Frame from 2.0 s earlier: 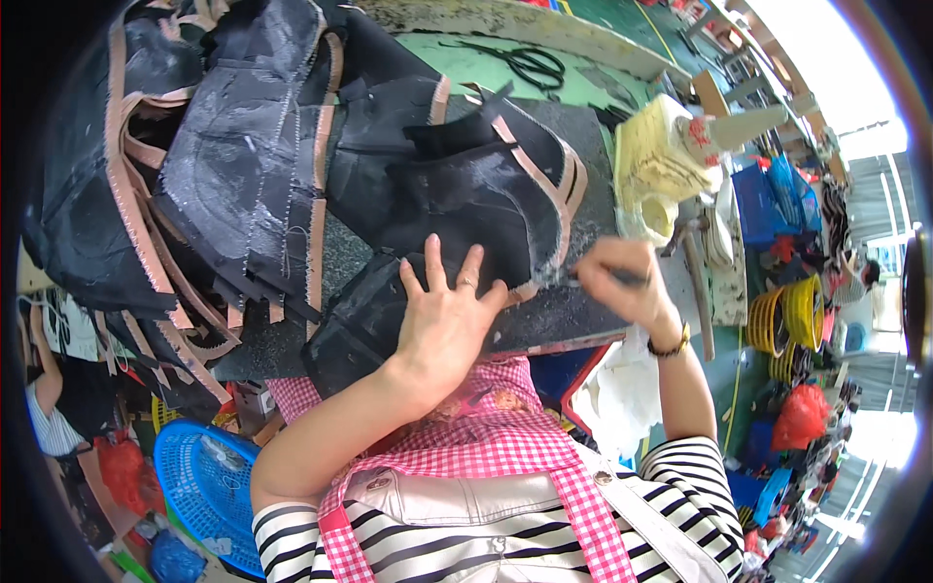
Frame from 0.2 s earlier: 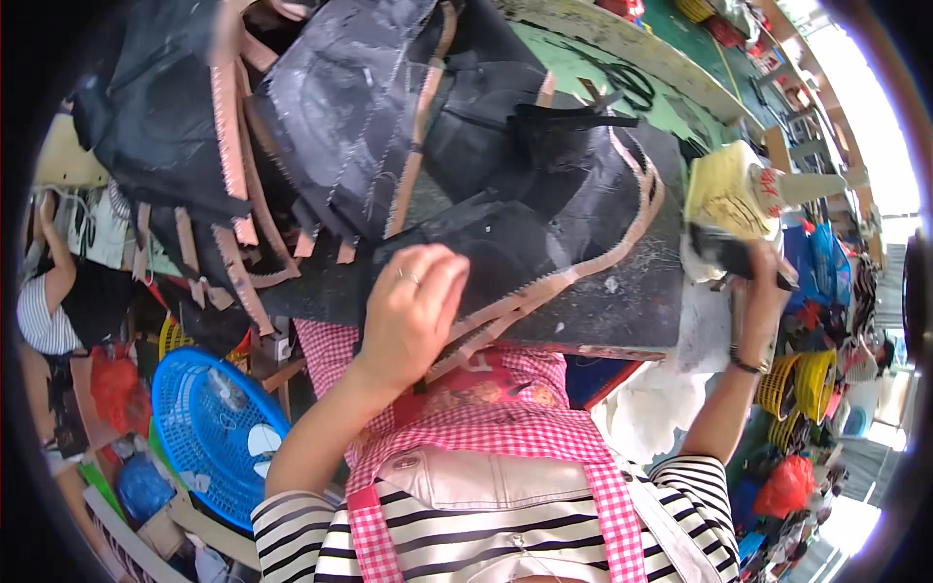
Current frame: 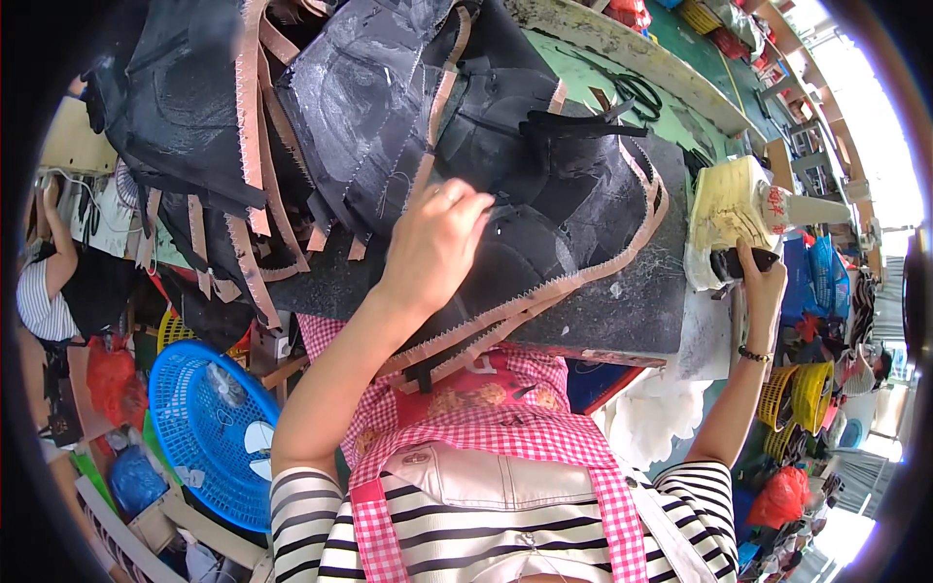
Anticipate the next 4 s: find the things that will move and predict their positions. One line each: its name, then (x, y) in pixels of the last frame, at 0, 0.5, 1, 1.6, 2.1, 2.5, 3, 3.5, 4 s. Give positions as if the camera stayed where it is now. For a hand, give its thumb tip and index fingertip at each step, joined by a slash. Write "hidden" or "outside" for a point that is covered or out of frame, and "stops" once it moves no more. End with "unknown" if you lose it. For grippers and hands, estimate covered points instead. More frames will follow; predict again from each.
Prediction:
black glue brush: (741, 262) (755, 248) stops
black scissors: (627, 87) (627, 87) (627, 87) (625, 78) (718, 88) (589, 243) (579, 245) (616, 277) (584, 263)
black shoe upper with tan trim: (547, 211) (559, 198) (540, 198) (549, 184) (531, 186) (540, 181) (538, 181) (545, 188) (545, 190)
left hand: (482, 220)/(483, 206) (478, 213)/(480, 212) (475, 191)/(478, 188) (477, 210)/(482, 205) (473, 205)/(469, 205) (485, 200)/(479, 199) (477, 200)/(474, 200) (503, 196)/(509, 185) (495, 201)/(499, 194)
right hand: (743, 242)/(746, 248) (543, 284)/(544, 260) (640, 111)/(641, 102) (633, 108)/(635, 95) (682, 89)/(666, 101) (597, 216)/(583, 317) (584, 216)/(590, 308) (593, 296)/(621, 327) (576, 302)/(615, 277)

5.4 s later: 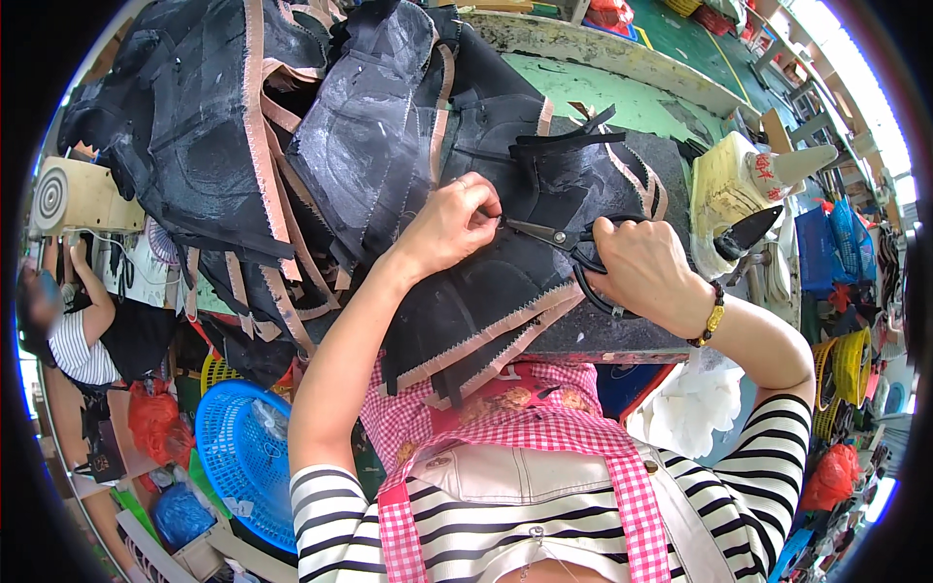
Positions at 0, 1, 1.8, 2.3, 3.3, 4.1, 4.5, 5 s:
black glue brush: (746, 232) (746, 232) (746, 232) (766, 284) (763, 242) (437, 260) (442, 231) (560, 238)
black scissors: (569, 242) (656, 125) stops
black shoe upper with tan trim: (532, 204) (552, 205) (552, 205) (552, 205) (557, 208) (529, 256) (551, 230) (524, 233)
left hand: (490, 216)/(489, 207) (517, 295)/(520, 302) (479, 304)/(462, 237) (522, 318)/(518, 256) (551, 300)/(565, 267) (458, 355)/(446, 330) (536, 290)/(533, 273) (439, 379)/(435, 372)
right hand: (588, 273)/(619, 248) (517, 289)/(521, 295) (737, 278)/(746, 285) (770, 258)/(760, 265) (757, 230)/(753, 239) (429, 275)/(443, 244) (436, 253)/(467, 221) (570, 256)/(577, 238)

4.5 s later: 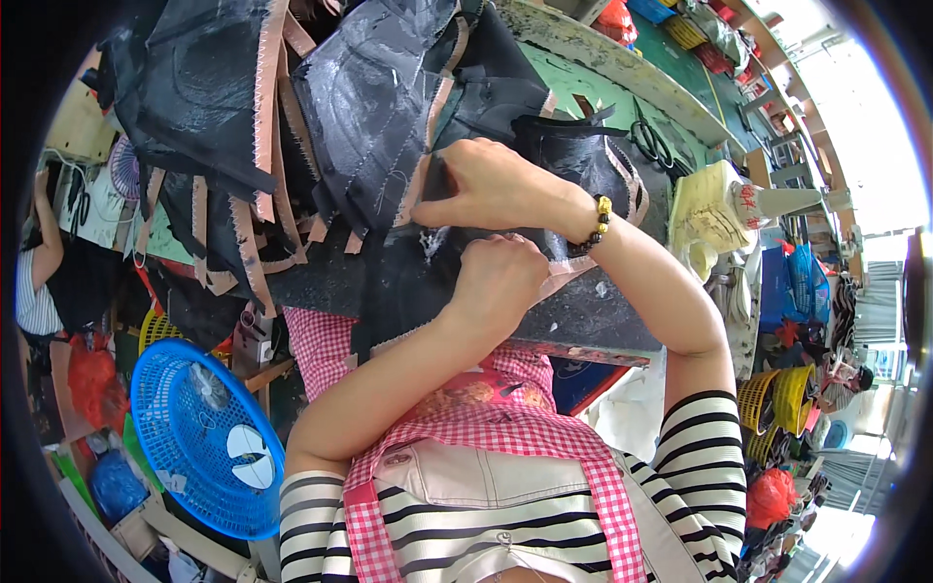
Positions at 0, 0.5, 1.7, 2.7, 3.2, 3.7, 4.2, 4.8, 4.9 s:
black glue brush: (436, 197) (557, 224) (446, 256) (419, 244) (726, 287) (633, 245) (717, 266) (652, 220) (599, 177)
black shoe upper with tan trim: (539, 219) (517, 215) (491, 223) (513, 226) (535, 216) (533, 218) (577, 204) (616, 138) (631, 113)
left hand: (514, 276)/(515, 258) (401, 356)/(399, 348) (375, 359)/(377, 351) (380, 336)/(388, 330) (485, 255)/(464, 198) (500, 256)/(487, 198) (513, 232)/(543, 206) (494, 117)/(523, 58) (496, 106)/(526, 49)
right hand: (426, 218)/(460, 192) (558, 246)/(566, 230) (476, 278)/(468, 252) (415, 232)/(428, 226) (729, 268)/(729, 280) (617, 254)/(618, 247) (718, 262)/(709, 265) (631, 230)/(622, 173) (592, 200)/(567, 135)

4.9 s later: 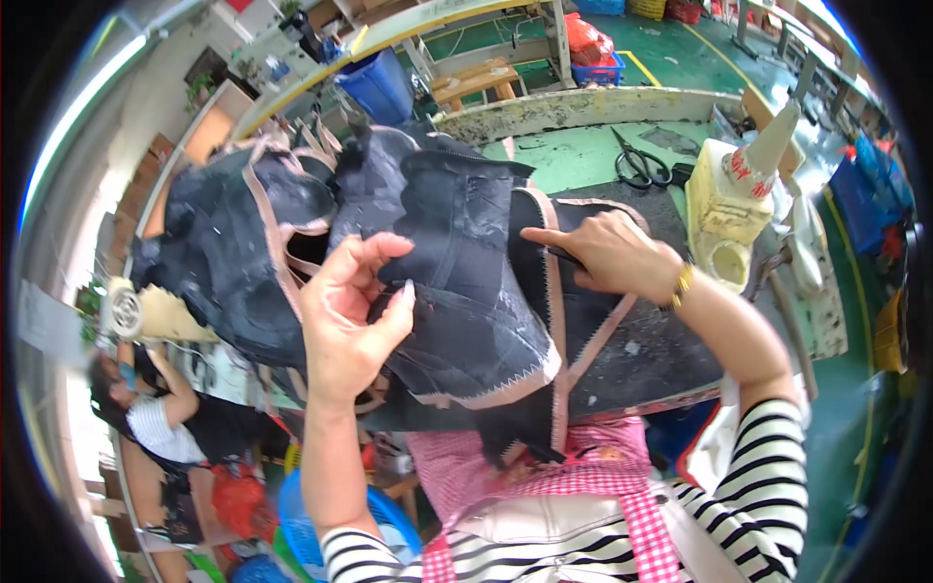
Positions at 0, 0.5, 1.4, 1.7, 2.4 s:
black glue brush: (569, 257) (615, 238) (594, 276) (690, 359) (763, 281)
black shoe upper with tan trim: (452, 270) (341, 240) (355, 247) (366, 273) (366, 273)
black shoe upper with tan trim: (569, 299) (544, 284) (493, 292) (573, 278) (577, 309)
left hand: (408, 292)/(401, 244) (308, 245)/(295, 222) (345, 231)/(329, 222) (608, 335)/(590, 273) (577, 318)/(533, 265)
right hand: (587, 271)/(534, 230) (629, 248)/(629, 236) (584, 252)/(541, 208) (689, 332)/(676, 304) (763, 254)/(760, 262)

